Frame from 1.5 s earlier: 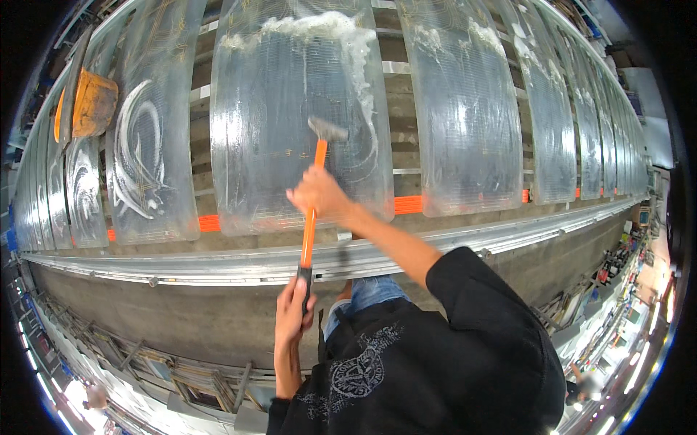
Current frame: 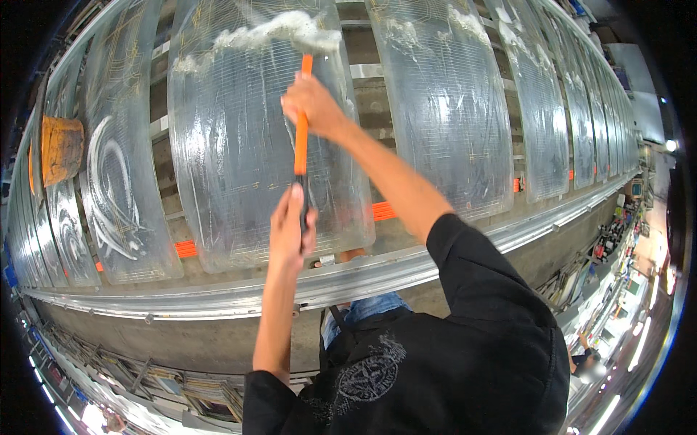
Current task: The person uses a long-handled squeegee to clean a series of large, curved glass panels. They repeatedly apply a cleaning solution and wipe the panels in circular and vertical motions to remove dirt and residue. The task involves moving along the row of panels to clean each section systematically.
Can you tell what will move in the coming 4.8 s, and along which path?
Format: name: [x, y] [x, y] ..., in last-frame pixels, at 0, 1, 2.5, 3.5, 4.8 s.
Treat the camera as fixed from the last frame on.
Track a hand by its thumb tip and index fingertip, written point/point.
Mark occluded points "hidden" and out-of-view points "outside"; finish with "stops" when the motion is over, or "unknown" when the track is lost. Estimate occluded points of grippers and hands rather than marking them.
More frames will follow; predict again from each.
orange long-handled squeegee: [302, 147] [276, 163] [253, 251] [118, 320] [108, 276]
orange bucket with a board on top: [57, 150] [57, 150] [57, 150] [57, 150] [42, 146]
left hand: [298, 192]/[310, 202] [277, 216]/[293, 219] [257, 314]/[264, 301] [141, 356]/[143, 345] [116, 330]/[122, 322]
right hand: [289, 116]/[300, 117] [256, 132]/[271, 137] [238, 227]/[251, 227] [128, 266]/[118, 245] [76, 162]/[87, 126]

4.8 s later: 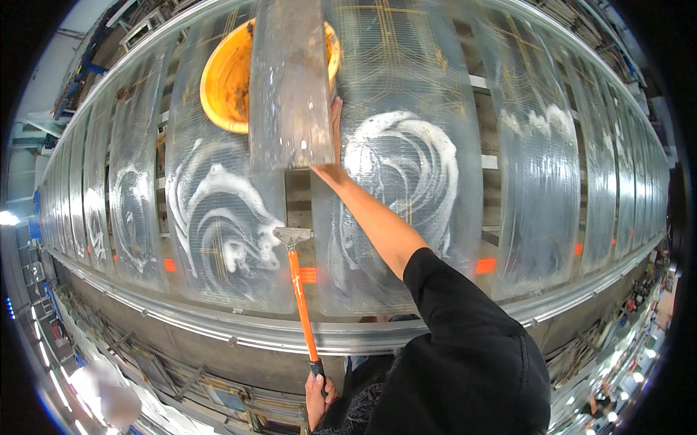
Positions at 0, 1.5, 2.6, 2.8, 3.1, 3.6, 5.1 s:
orange long-handled squeegee: [301, 304] [316, 360] [313, 336] [314, 332] [302, 204] [314, 345] [307, 268]
orange bucket with a board on top: [272, 78] [247, 125] stops
left hand: [320, 375]/[323, 363] [309, 402]/[313, 394] [300, 382]/[309, 382] [301, 380]/[310, 381] [288, 252]/[301, 253] [295, 383]/[303, 378] [294, 321]/[300, 327]
right hand: [287, 138]/[336, 101] [302, 358]/[315, 356] [296, 323]/[310, 328] [296, 318]/[310, 325] [287, 171]/[304, 176] [302, 331]/[312, 335] [293, 243]/[309, 251]

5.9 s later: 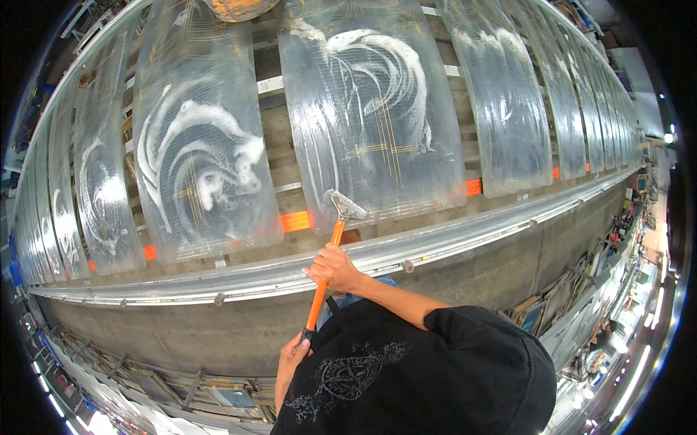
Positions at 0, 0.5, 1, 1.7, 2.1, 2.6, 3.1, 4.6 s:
orange long-handled squeegee: [323, 283] [284, 134] [327, 286] [296, 155] [326, 280] [338, 95] [319, 269] [316, 101]
left hand: [306, 338]/[312, 332] [276, 179]/[287, 184] [313, 339]/[317, 329] [296, 199]/[308, 199] [308, 332]/[311, 326] [336, 118]/[342, 128] [292, 327]/[297, 325] [305, 129]/[312, 140]
right hand: [306, 271]/[322, 274] [266, 104]/[285, 109] [314, 271]/[327, 274] [275, 121]/[291, 125] [322, 271]/[326, 270] [323, 65]/[336, 69] [310, 262]/[314, 261] [310, 68]/[316, 68]

